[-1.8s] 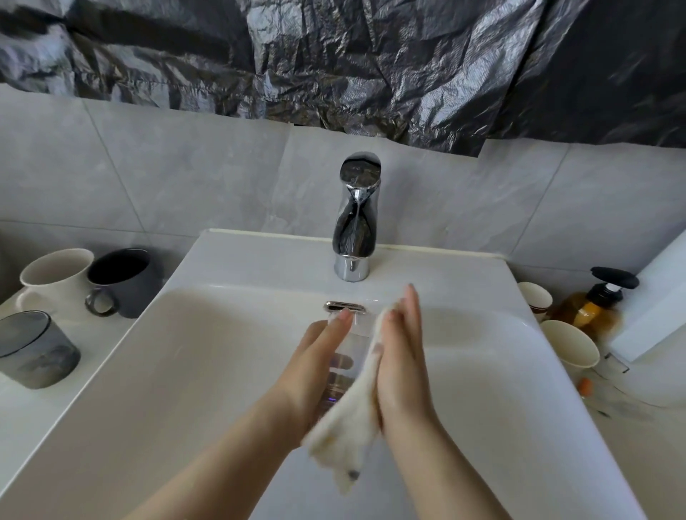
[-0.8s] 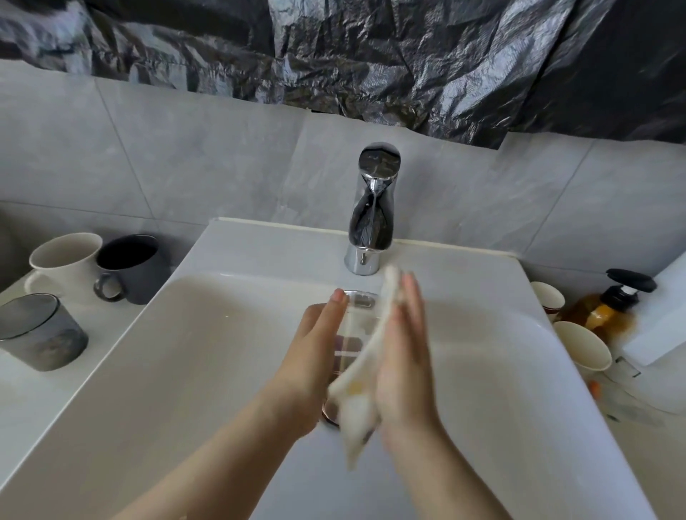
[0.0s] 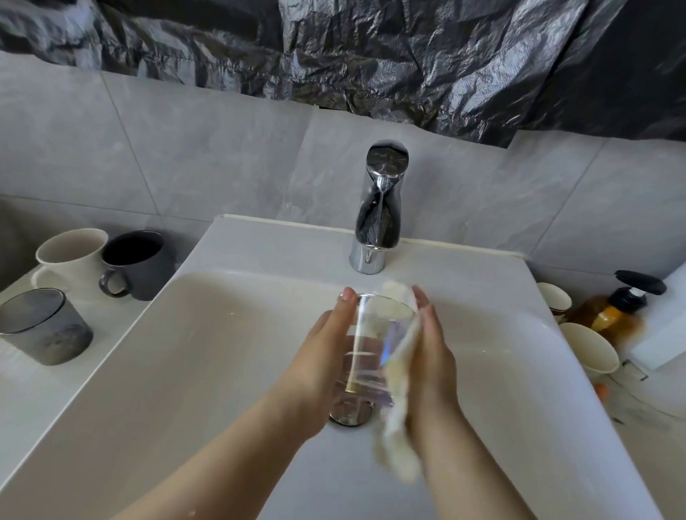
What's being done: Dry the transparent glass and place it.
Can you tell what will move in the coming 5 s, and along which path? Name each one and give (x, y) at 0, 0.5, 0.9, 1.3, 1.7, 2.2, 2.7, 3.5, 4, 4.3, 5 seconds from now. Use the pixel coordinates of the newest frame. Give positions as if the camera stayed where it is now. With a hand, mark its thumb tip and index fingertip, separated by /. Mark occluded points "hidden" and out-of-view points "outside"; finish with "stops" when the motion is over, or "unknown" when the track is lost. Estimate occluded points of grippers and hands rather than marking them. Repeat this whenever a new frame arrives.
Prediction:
clear iridescent glass: (375, 346) (376, 354) (377, 353) (371, 338) (363, 331) (343, 317) (344, 330) (349, 326) (345, 350) (358, 341) (377, 330)
cream polka-dot cloth: (400, 391) (389, 398) (413, 402) (371, 395) (356, 380) (334, 385) (342, 362) (340, 374) (330, 388) (335, 409) (371, 405)
left hand: (354, 290)/(380, 319) (363, 289)/(378, 311) (352, 285)/(390, 314) (387, 304)/(377, 322) (356, 296)/(362, 306) (358, 296)/(371, 313) (356, 288)/(379, 322) (337, 287)/(356, 311) (335, 290)/(336, 325) (337, 291)/(344, 304) (347, 299)/(362, 297)
right hand: (410, 294)/(385, 286) (413, 312)/(388, 301) (414, 299)/(386, 304) (402, 323)/(411, 282) (375, 330)/(402, 287) (337, 338)/(368, 282) (349, 331)/(376, 274) (339, 387)/(321, 355) (304, 411)/(302, 336) (315, 378)/(301, 346) (366, 342)/(327, 330)

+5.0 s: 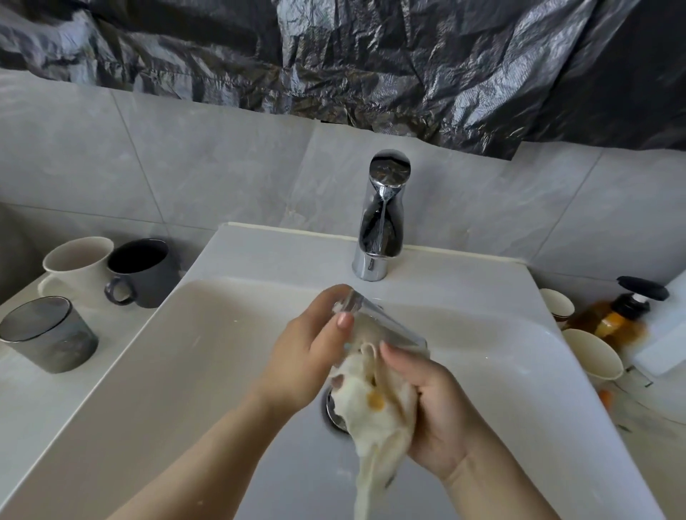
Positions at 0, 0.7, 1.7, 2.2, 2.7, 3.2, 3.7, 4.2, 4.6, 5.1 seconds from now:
clear iridescent glass: (381, 338) (366, 334) (374, 326) (372, 335) (368, 337) (362, 346) (359, 346) (361, 351) (355, 346) (353, 317)
cream polka-dot cloth: (375, 413) (352, 401) (367, 392) (372, 403) (370, 404) (380, 412) (375, 385) (391, 392) (429, 353) (380, 381)
left hand: (351, 307)/(365, 305) (349, 284)/(363, 338) (341, 271)/(373, 290) (350, 282)/(375, 303) (351, 283)/(367, 310) (352, 290)/(364, 336) (342, 286)/(362, 331) (357, 380)/(367, 335) (348, 358)/(372, 341) (381, 359)/(346, 292)
right hand: (370, 350)/(331, 338) (340, 374)/(326, 349) (354, 373)/(335, 342) (354, 384)/(337, 375) (361, 390)/(334, 373) (365, 403)/(335, 382) (354, 394)/(329, 370) (364, 352)/(371, 361) (453, 305)/(438, 309) (399, 328)/(354, 329)

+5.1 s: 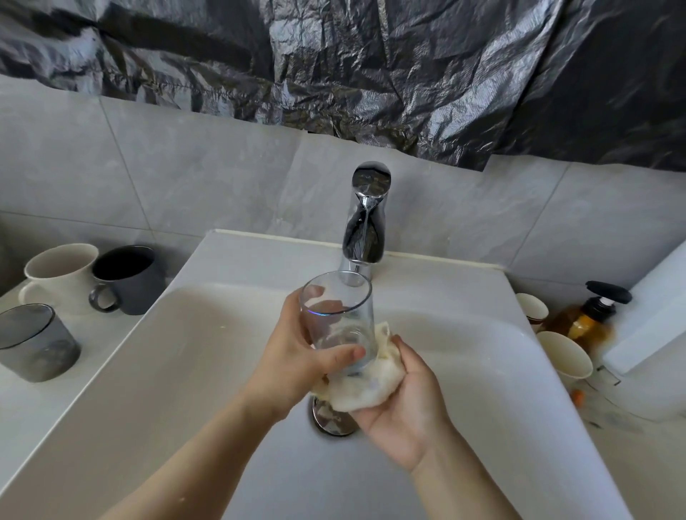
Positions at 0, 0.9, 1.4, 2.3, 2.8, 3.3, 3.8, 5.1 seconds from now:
clear iridescent glass: (339, 321) outside outside stops
cream polka-dot cloth: (364, 383) (32, 394) outside outside outside outside outside hidden
left hand: (365, 360)/(332, 297) outside outside outside outside outside outside (51, 290)/(35, 305)
right hand: (383, 331)/(340, 333) (57, 343)/(42, 344) outside outside outside outside outside (114, 297)/(95, 300)

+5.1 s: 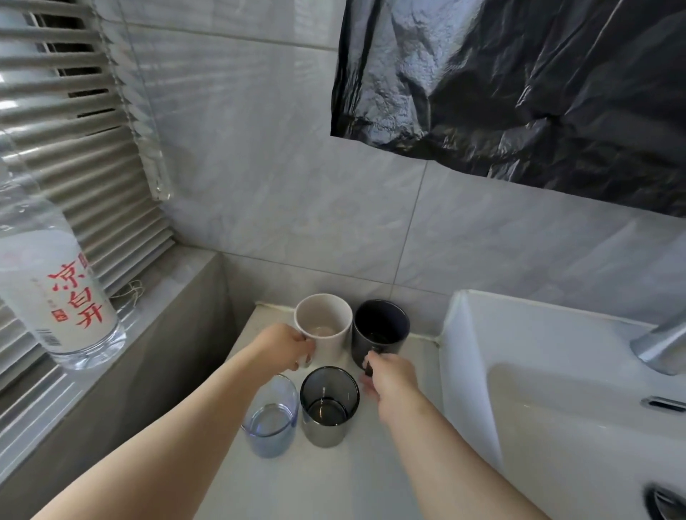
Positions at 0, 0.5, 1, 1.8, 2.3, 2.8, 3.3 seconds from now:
clear iridescent glass: (270, 418) (270, 418) (270, 418) (270, 418) (264, 383) (265, 321) (278, 305)
white mug: (323, 327) (369, 328) stops
dark grey mug: (379, 331) (425, 343) stops
smoky grey glass: (328, 405) (328, 405) (328, 405) (328, 405) (321, 382) (312, 327) (322, 311)
left hand: (308, 345)/(307, 363) (358, 347)/(354, 364) (358, 342)/(360, 358) (230, 393)/(239, 389) (280, 401)/(241, 372) (278, 331)/(251, 315) (292, 312)/(261, 298)
right hand: (367, 356)/(363, 361) (416, 365)/(415, 372) (417, 353)/(410, 355) (344, 429)/(360, 398) (308, 397)/(337, 368) (301, 334)/(315, 330) (309, 324)/(321, 317)

